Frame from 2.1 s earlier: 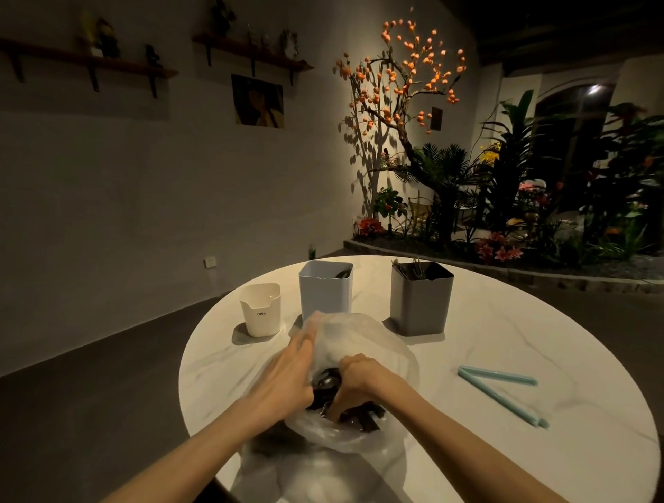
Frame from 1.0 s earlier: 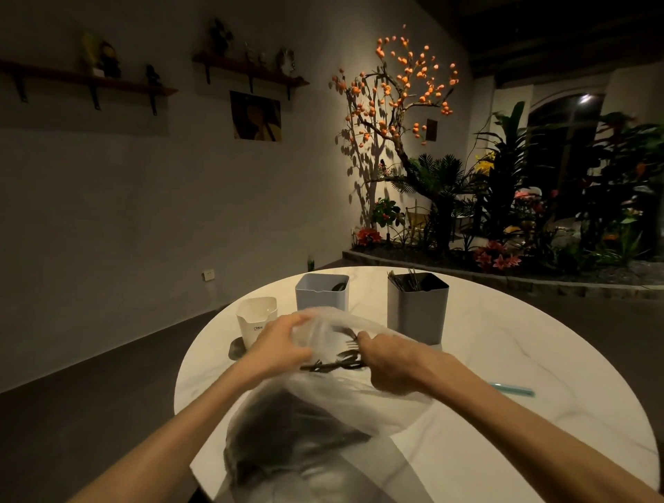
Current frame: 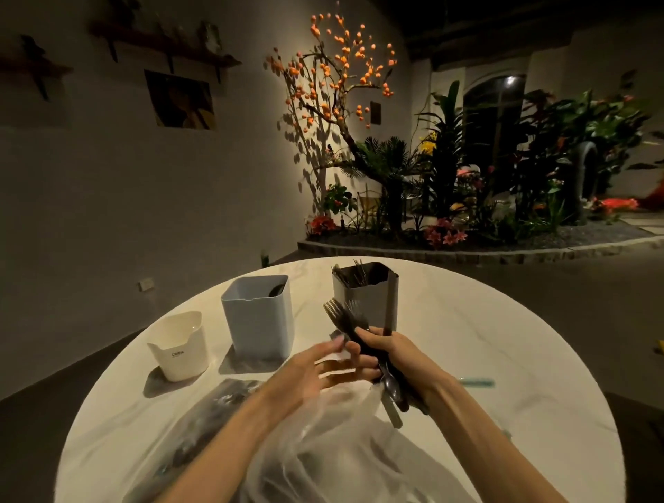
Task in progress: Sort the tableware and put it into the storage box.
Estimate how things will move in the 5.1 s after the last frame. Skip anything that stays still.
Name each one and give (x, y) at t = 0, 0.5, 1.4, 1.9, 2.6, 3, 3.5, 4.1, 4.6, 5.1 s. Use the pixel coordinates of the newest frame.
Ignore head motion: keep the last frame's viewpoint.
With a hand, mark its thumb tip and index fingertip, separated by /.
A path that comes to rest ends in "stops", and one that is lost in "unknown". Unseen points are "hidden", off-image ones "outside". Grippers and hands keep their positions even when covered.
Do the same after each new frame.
clear plastic bag of cutlery: (285, 451) (277, 438) (266, 440) stops
bunch of dark plastic forks: (371, 351) (338, 372) (326, 368) (328, 370) (316, 343) (318, 354) (328, 363) (318, 354) (306, 348) (280, 273)
small clear plastic spoon: hidden hidden hidden hidden hidden hidden (415, 475) (362, 351) (307, 322) (255, 294)
left hand: (351, 346)/(356, 352) (340, 347)/(353, 351) (310, 331)/(344, 338) (329, 339)/(352, 346) (334, 324)/(330, 337) (336, 334)/(345, 349) (362, 349)/(347, 376) (340, 339)/(343, 369) (335, 342)/(338, 362) (285, 300)/(292, 295)
right hand: (352, 332)/(346, 341) (353, 345)/(335, 359) (355, 333)/(347, 332) (322, 400)/(326, 339) (314, 394)/(311, 364) (335, 404)/(336, 384) (383, 443)/(402, 432) (374, 334)/(374, 337) (331, 346)/(347, 328) (257, 254)/(251, 267)

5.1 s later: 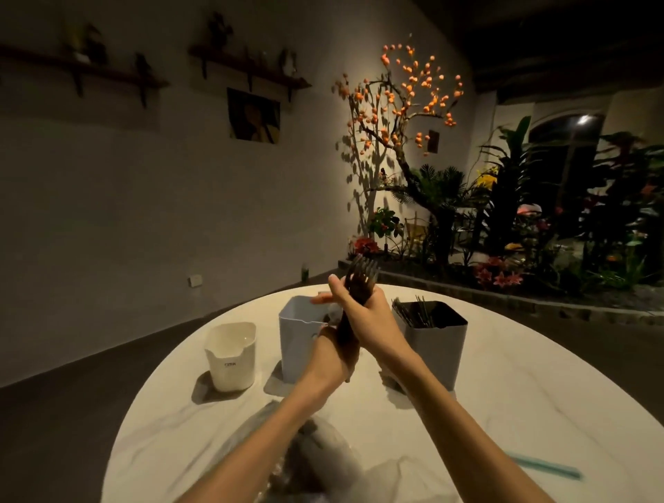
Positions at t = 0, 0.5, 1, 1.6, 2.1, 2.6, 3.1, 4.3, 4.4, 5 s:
clear plastic bag of cutlery: (311, 462) (311, 462) (311, 462) (311, 462) (311, 462) (311, 462) (311, 462) outside outside (292, 502)
bunch of dark plastic forks: (353, 303) (334, 239) (311, 296) (316, 312) stops
small clear plastic spoon: (318, 318) (272, 282) (263, 296) (255, 296) (236, 304) hidden hidden hidden hidden hidden
left hand: (347, 330)/(356, 326) (294, 298)/(284, 309) (284, 314)/(271, 322) (280, 310)/(269, 323) (218, 311)/(213, 305) (204, 334)/(207, 322) (296, 353)/(301, 346) outside/(299, 435) outside/(287, 401) (249, 472)/(298, 430)
right hand: (332, 280)/(322, 292) (321, 195)/(340, 222) (295, 264)/(302, 268) (298, 283)/(302, 284) (236, 287)/(237, 285) (234, 309)/(236, 300) (292, 351)/(296, 346) outside/(302, 443) outside/(300, 428) (317, 465)/(301, 427)

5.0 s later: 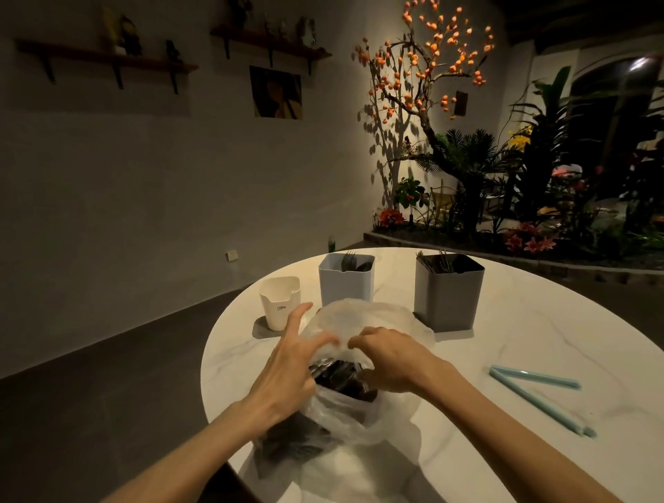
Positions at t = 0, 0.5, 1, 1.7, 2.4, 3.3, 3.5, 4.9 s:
clear plastic bag of cutlery: (342, 389) (331, 398) (329, 397) (346, 380) (369, 392) (349, 390) (343, 390) (343, 390)
bunch of dark plastic knives: hidden hidden (316, 390) (393, 319) (451, 304) (416, 360) (414, 359) (413, 373)
left hand: (310, 370)/(344, 340) (299, 393)/(311, 315) (298, 407)/(315, 337) (321, 284)/(339, 265) (447, 366)/(453, 366) (411, 322)/(423, 322) (404, 322)/(424, 326) (416, 323)/(421, 332)
right hand: (359, 369)/(345, 345) (331, 419)/(305, 376) (329, 401)/(314, 381) (383, 327)/(394, 337) (429, 300)/(431, 312) (420, 343)/(411, 351) (421, 346)/(415, 346) (422, 356)/(419, 342)

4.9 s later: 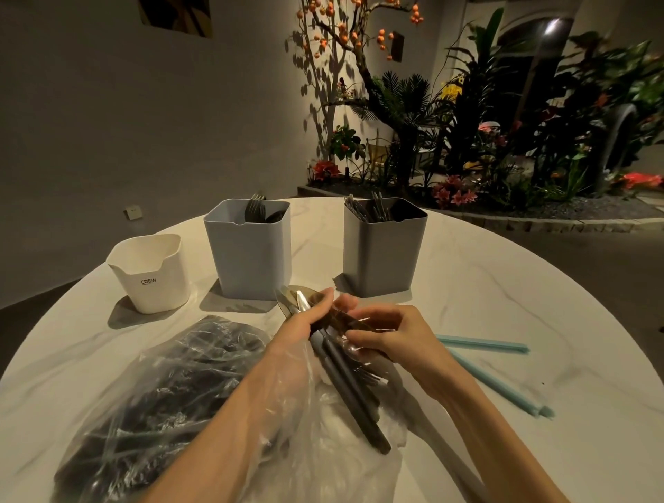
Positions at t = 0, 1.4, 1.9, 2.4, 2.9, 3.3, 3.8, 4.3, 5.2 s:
bunch of dark plastic knives: (337, 358) (337, 367) (323, 349) (344, 333) (346, 332) (348, 324) (346, 325) (341, 329) (330, 329)
single dark plastic fork: (358, 365) hidden hidden hidden hidden hidden (374, 385) (369, 374) (363, 369)
left hand: (341, 290)/(349, 300) (326, 280)/(342, 298) (302, 265)/(311, 291) (347, 296)/(350, 304) (338, 287)/(344, 296) (336, 282)/(345, 292) (336, 282)/(342, 289) (337, 285)/(342, 293) (325, 287)/(339, 289)
right hand: (349, 334)/(345, 316) (362, 300)/(370, 302) (307, 353)/(320, 349) (348, 305)/(329, 315) (360, 308)/(351, 317) (369, 302)/(360, 316) (358, 294)/(336, 309) (393, 283)/(370, 291) (390, 290)/(372, 303)

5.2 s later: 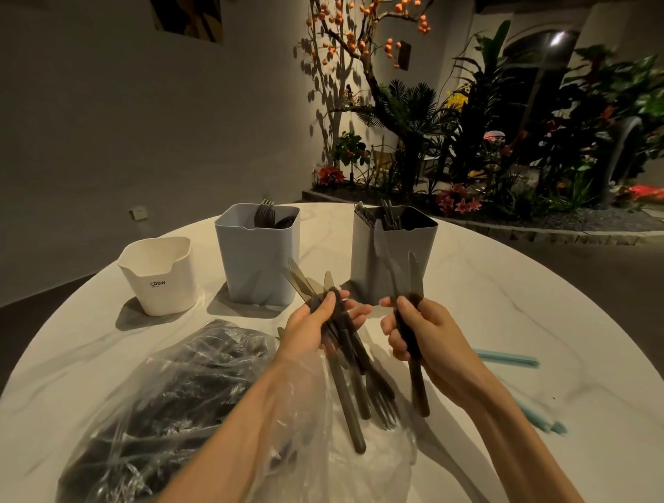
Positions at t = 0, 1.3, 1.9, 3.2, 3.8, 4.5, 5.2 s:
bunch of dark plastic knives: (338, 337) (337, 344) (358, 350) (415, 299) (424, 322) (435, 301) (395, 206)
single dark plastic fork: (371, 379) (382, 276) (332, 360) (338, 360) (338, 363) (332, 352) (312, 247)
left hand: (334, 294)/(349, 297) (334, 301)/(345, 306) (312, 282)/(358, 311) (341, 293)/(365, 300) (343, 296)/(368, 301) (339, 286)/(364, 289) (330, 190)/(356, 203)
right hand: (400, 299)/(382, 311) (389, 297)/(389, 291) (323, 336)/(342, 315) (407, 278)/(389, 305) (388, 286)/(398, 309) (411, 266)/(411, 299) (375, 170)/(384, 184)

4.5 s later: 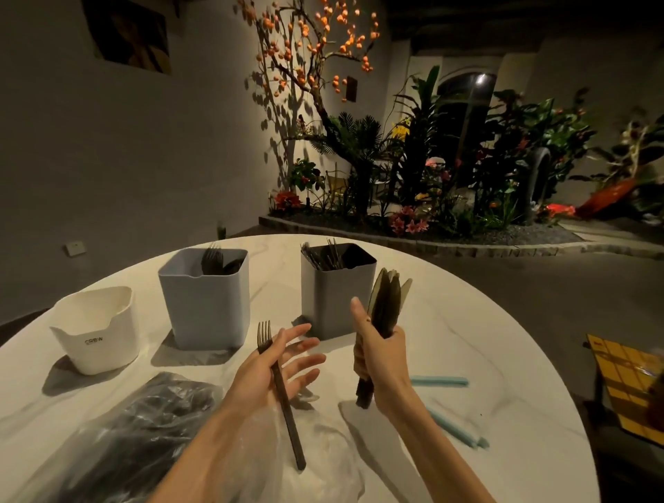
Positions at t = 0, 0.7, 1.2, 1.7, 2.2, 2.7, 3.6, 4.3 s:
bunch of dark plastic knives: (378, 332) (340, 243) (336, 246) stops
single dark plastic fork: (281, 394) (258, 292) (200, 277) (216, 212) hidden hidden hidden hidden
small clear plastic spoon: hidden hidden hidden (78, 216) (102, 249) (34, 229) (104, 310) hidden
left hand: (285, 328)/(310, 328) (273, 237)/(298, 247) (212, 213)/(241, 216) (120, 237)/(135, 231) (126, 273)/(140, 275) outside/(18, 237) (108, 292)/(109, 285) (264, 350)/(267, 333)
right hand: (350, 305)/(353, 335) (316, 214)/(326, 225) (193, 280)/(203, 267) (215, 205)/(216, 201) (102, 217)/(120, 222) (47, 207)/(58, 220) (111, 277)/(115, 287) (261, 336)/(268, 360)

